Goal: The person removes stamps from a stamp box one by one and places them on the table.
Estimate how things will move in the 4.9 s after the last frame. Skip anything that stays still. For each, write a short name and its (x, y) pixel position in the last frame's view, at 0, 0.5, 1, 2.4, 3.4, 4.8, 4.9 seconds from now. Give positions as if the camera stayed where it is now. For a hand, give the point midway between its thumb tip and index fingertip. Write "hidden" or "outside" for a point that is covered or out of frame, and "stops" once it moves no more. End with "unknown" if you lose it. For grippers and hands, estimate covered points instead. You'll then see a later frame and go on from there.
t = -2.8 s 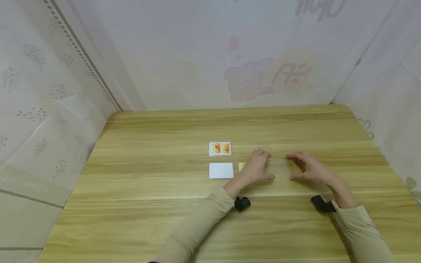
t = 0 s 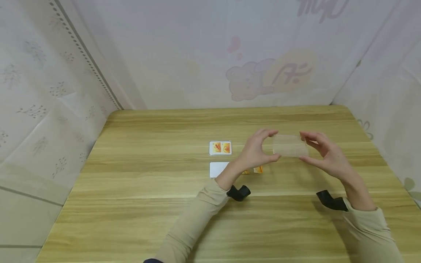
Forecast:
clear plastic box lid: (290, 145) (283, 144) (274, 143) (249, 143) (228, 145) (221, 156) (221, 158)
left hand: (275, 144) (269, 142) (259, 142) (234, 143) (215, 147) (207, 157) (208, 159)
right hand: (296, 148) (290, 145) (280, 144) (255, 143) (234, 146) (225, 158) (225, 159)

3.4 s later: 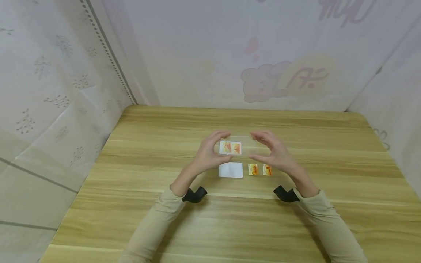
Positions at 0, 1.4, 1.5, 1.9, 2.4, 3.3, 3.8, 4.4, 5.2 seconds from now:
clear plastic box lid: (240, 145) (232, 156) (232, 157) (231, 163) (230, 167) stops
left hand: (227, 146) (218, 156) (219, 157) (218, 164) (218, 168) stops
right hand: (246, 146) (235, 158) (235, 159) (234, 165) (233, 169) stops

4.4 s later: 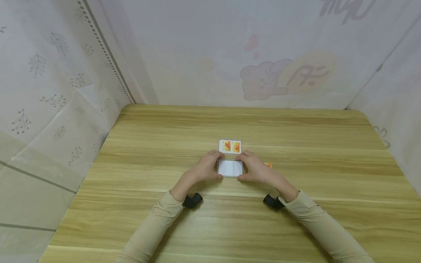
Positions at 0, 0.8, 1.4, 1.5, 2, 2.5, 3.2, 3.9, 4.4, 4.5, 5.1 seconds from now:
left hand: (218, 168) (218, 168) (218, 168) (218, 168) (218, 168) (217, 165) (213, 146) (217, 147) stops
right hand: (231, 171) (231, 170) (231, 170) (232, 171) (231, 170) (231, 167) (233, 149) (230, 147) stops

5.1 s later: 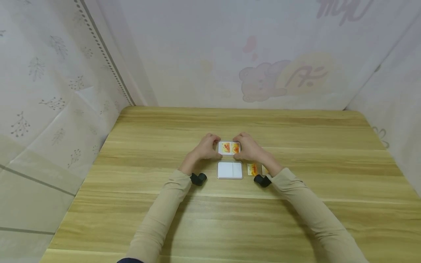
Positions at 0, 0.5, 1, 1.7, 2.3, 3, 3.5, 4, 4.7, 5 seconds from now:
clear plastic box lid: (229, 148) (229, 147) (232, 147) (242, 146) (251, 147) (260, 146) (265, 147) (272, 146) (282, 147) (286, 147)
right hand: (229, 149) (229, 149) (233, 148) (241, 147) (250, 148) (261, 147) (266, 148) (272, 147) (283, 148) (287, 147)

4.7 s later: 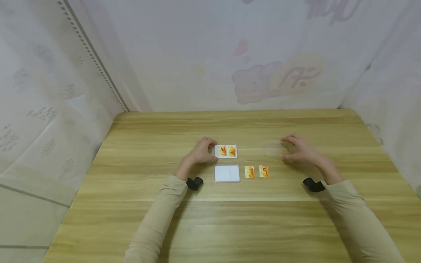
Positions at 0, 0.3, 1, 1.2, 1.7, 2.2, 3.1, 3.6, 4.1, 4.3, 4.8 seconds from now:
right hand: (279, 149) (284, 148) (286, 151) (286, 151) (286, 151) (279, 147) (263, 144) (255, 144) (247, 144) (243, 145) (235, 146)

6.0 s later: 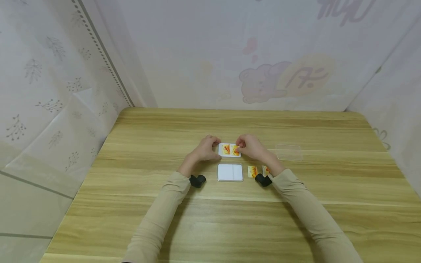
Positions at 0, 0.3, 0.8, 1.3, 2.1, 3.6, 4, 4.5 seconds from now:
yellow and red stamp: (236, 150) (236, 150) (236, 151) (236, 150) (237, 149) (248, 150) (252, 150) (256, 149)
right hand: (232, 149) (232, 148) (232, 148) (233, 148) (235, 145) (246, 147) (250, 146) (255, 145)

